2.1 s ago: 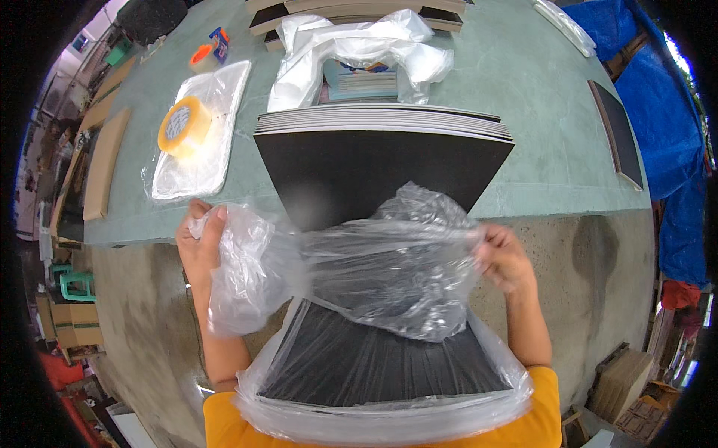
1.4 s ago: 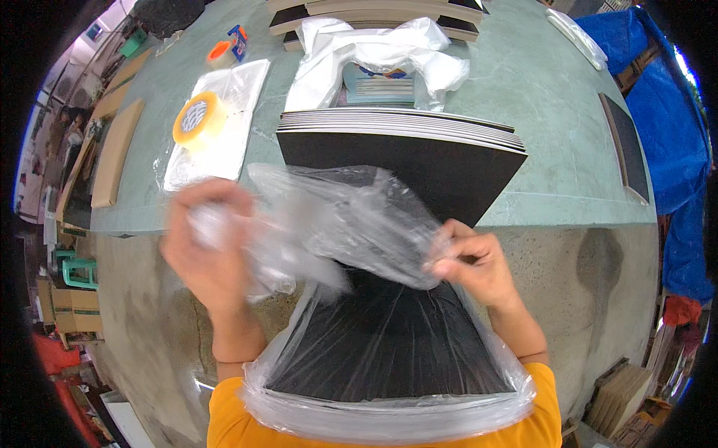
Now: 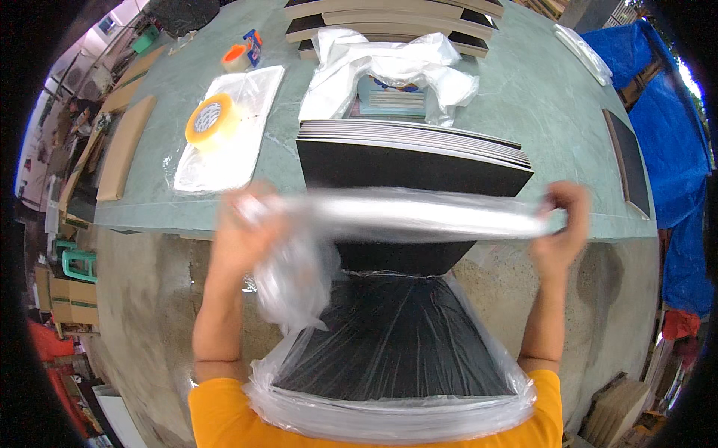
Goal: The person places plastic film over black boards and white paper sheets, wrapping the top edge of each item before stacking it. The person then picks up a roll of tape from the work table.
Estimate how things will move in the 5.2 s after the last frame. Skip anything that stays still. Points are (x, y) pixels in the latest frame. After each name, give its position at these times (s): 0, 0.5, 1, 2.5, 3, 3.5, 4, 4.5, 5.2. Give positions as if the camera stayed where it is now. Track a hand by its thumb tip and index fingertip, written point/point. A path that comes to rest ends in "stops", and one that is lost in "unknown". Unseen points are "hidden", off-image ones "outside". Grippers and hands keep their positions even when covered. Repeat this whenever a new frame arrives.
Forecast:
bunch of clear plastic bags: (294, 274) (288, 249) (282, 259) (343, 276) (338, 262) (363, 282) (325, 275) (280, 251) (264, 219)
black board with white sheet: (406, 185) (407, 247) (393, 321) (396, 356) stops
clear plastic bag: (409, 215) (410, 222) (393, 326) (395, 360) stops
clear plastic bag: hidden hidden hidden (398, 256) (414, 252) (417, 267) (427, 253) (437, 268) (488, 263)
left hand: (292, 212)/(284, 205) (269, 205)/(282, 174) (333, 273)/(332, 270) (333, 239)/(371, 195) (323, 259)/(342, 212) (386, 286)/(380, 262) (321, 249)/(318, 239) (409, 266)/(403, 259) (434, 299)/(429, 277)
right hand: (544, 204)/(549, 191) (544, 236)/(548, 208) (446, 279)/(444, 277) (448, 260)/(451, 260) (474, 280)/(465, 279) (457, 258)/(443, 257) (521, 230)/(512, 228) (446, 267)/(438, 264) (489, 264)/(484, 206)

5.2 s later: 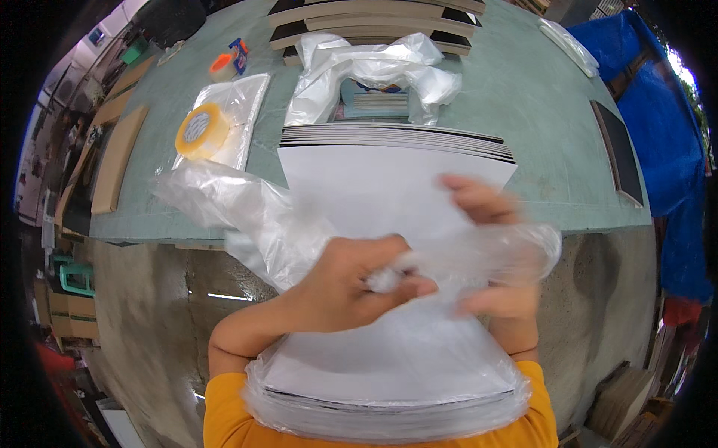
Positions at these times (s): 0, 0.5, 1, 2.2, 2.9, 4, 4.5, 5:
bunch of clear plastic bags: (258, 218) (283, 267) (268, 237) (255, 275) (316, 273) (317, 272) (296, 268) (316, 302)
black board with white sheet: (390, 196) (390, 196) (390, 196) (391, 335) (385, 350) stops
clear plastic bag: (477, 260) (471, 291) (444, 244) (391, 340) (385, 355) stops
clear plastic bag: hidden hidden hidden hidden hidden (364, 257) (353, 250) (379, 247)
left hand: (424, 297)/(419, 275) (349, 318)/(363, 314) (336, 307)/(315, 302) (324, 274)/(320, 265) (409, 250)/(403, 248) (351, 213)/(332, 223) (326, 202)/(310, 214) (355, 261)/(347, 254)
right hand: (476, 259)/(471, 203) (469, 330)/(453, 330) (535, 200)/(544, 188) (452, 271)/(452, 269) (379, 288)/(371, 278) (407, 260)/(407, 236) (408, 261)/(413, 255) (442, 229)/(431, 250)

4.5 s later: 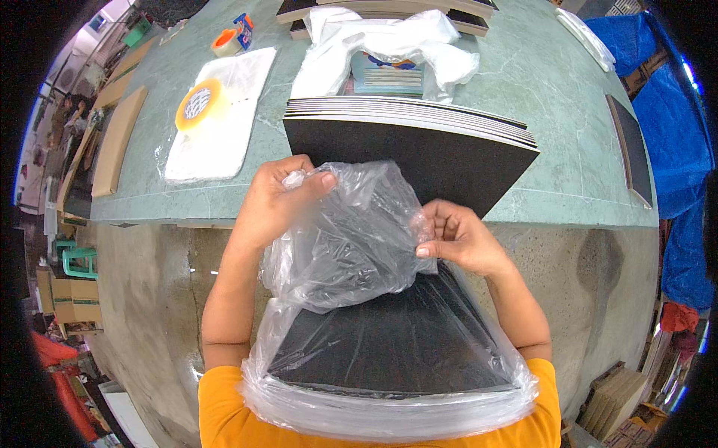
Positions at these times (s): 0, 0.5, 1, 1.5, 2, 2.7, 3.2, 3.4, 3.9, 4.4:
bunch of clear plastic bags: (297, 252) (319, 288) (256, 236) (290, 295) (273, 247) (242, 271) (283, 293) (241, 296) (324, 251) (349, 277)
black board with white sheet: (409, 170) (409, 170) (409, 170) (409, 170) (409, 170) (401, 259) (400, 255) (389, 304) (396, 345) (396, 345)
clear plastic bag: (359, 233) (387, 231) (438, 207) (468, 255) (451, 244) (402, 253) (400, 250) (389, 311) (396, 350) (396, 350)
left hand: (331, 181)/(314, 194) (361, 244)/(353, 237) (417, 276)/(414, 261) (307, 286)/(322, 270) (348, 310)/(347, 297) (267, 233)/(270, 205) (321, 257)/(326, 241) (311, 284)/(317, 261) (419, 239)/(415, 230) (393, 225)/(379, 207)
right hand: (418, 247)/(423, 240) (456, 214)/(443, 235) (438, 270)/(440, 206) (484, 330)/(454, 331) (550, 177)/(553, 178) (525, 256)/(512, 236) (449, 268)/(449, 261) (511, 282)/(480, 279) (393, 299)/(388, 270) (461, 229)/(454, 209)

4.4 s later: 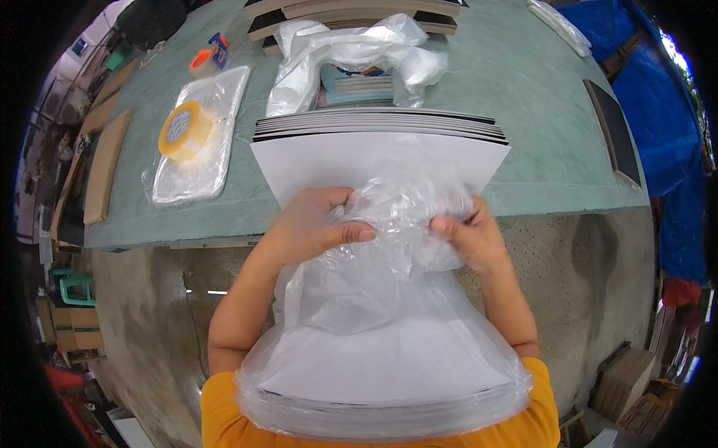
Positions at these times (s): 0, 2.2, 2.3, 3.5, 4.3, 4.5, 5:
bunch of clear plastic bags: (331, 286) (299, 263) (298, 264) (305, 270) (307, 296) (288, 300) (246, 243)
clear plastic bag: (404, 224) (390, 246) (388, 253) (377, 232) (369, 292) (440, 282) (384, 245)
left hand: (369, 231)/(354, 215) (401, 244)/(399, 241) (401, 250)/(397, 248) (307, 223)/(304, 227) (343, 241)/(355, 255) (305, 297)/(324, 285) (292, 276)/(295, 270)
right hand: (436, 229)/(429, 210) (416, 214)/(411, 234) (415, 211)/(410, 234) (462, 209)/(456, 227) (427, 321)/(394, 316) (425, 330)/(415, 320) (482, 274)/(476, 271)

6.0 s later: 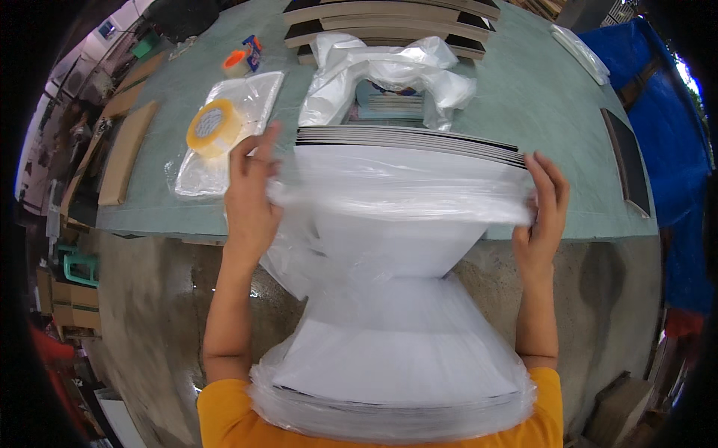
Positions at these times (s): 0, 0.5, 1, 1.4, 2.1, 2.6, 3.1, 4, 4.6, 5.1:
bunch of clear plastic bags: (292, 252) (271, 294) (296, 276) (305, 267) (346, 273) (291, 259) (323, 264) (283, 264) (289, 246) (236, 247)
black board with white sheet: (398, 230) (414, 274) (398, 344) stops
black board with white sheet: hidden (409, 200) (409, 200) (409, 200) (409, 200) (409, 200) (409, 200) (409, 200) (415, 246) (411, 284)
clear plastic bag: (402, 202) (423, 277) (397, 349) stops
clear plastic bag: hidden hidden hidden hidden (388, 278) (373, 227) (425, 270) (425, 266) (418, 222) (411, 281)
left hand: (270, 182)/(271, 131) (276, 265)/(293, 255) (320, 305)/(327, 294) (387, 283)/(380, 280) (394, 192)/(390, 192) (289, 201)/(286, 201) (405, 269)/(405, 263) (334, 298)/(330, 294) (274, 209)/(294, 174) (268, 266)/(278, 233)
right hand: (526, 216)/(525, 173) (494, 264)/(484, 262) (488, 297)/(471, 297) (414, 298)/(417, 287) (423, 263)/(415, 262) (473, 236)/(469, 246) (450, 242)/(438, 226) (517, 244)/(523, 236) (544, 234)/(544, 212) (530, 281)/(523, 260)

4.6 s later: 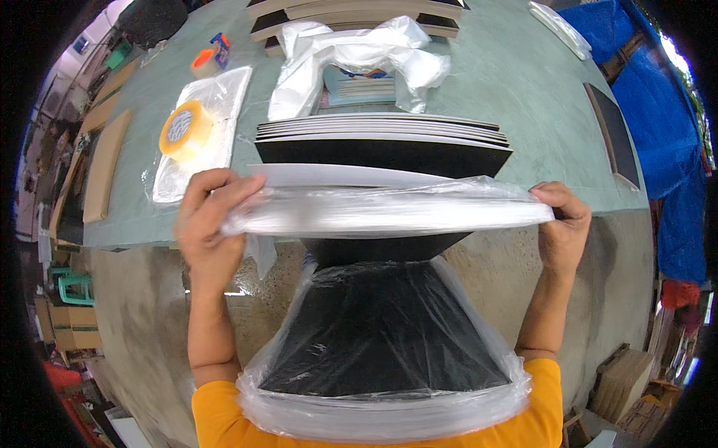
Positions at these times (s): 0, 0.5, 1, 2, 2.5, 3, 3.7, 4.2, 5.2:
bunch of clear plastic bags: (258, 246) (208, 253) (289, 273) (353, 252) (348, 270) (289, 263) (341, 277) (289, 244) (316, 304)
black board with white sheet: (387, 235) (390, 275) (384, 320) (380, 344) stops
clear plastic bag: (387, 209) (390, 272) (384, 325) (380, 350) stops
clear plastic bag: hidden hidden hidden (391, 211) (391, 230) (404, 242) (411, 242) (397, 247) (373, 285)
left hand: (241, 210)/(255, 171) (242, 269)/(248, 234) (313, 270)/(310, 265) (371, 228)/(356, 169) (362, 259)/(356, 202) (399, 254)/(383, 250) (319, 268)/(315, 272) (365, 252)/(360, 254) (344, 230)/(358, 247)
right hand: (529, 210)/(527, 188) (518, 261)/(509, 240) (448, 256)/(446, 253) (390, 261)/(382, 244) (431, 211)/(431, 194) (410, 227)/(410, 235) (488, 215)/(475, 218) (416, 234)/(416, 240) (427, 315)/(412, 311)

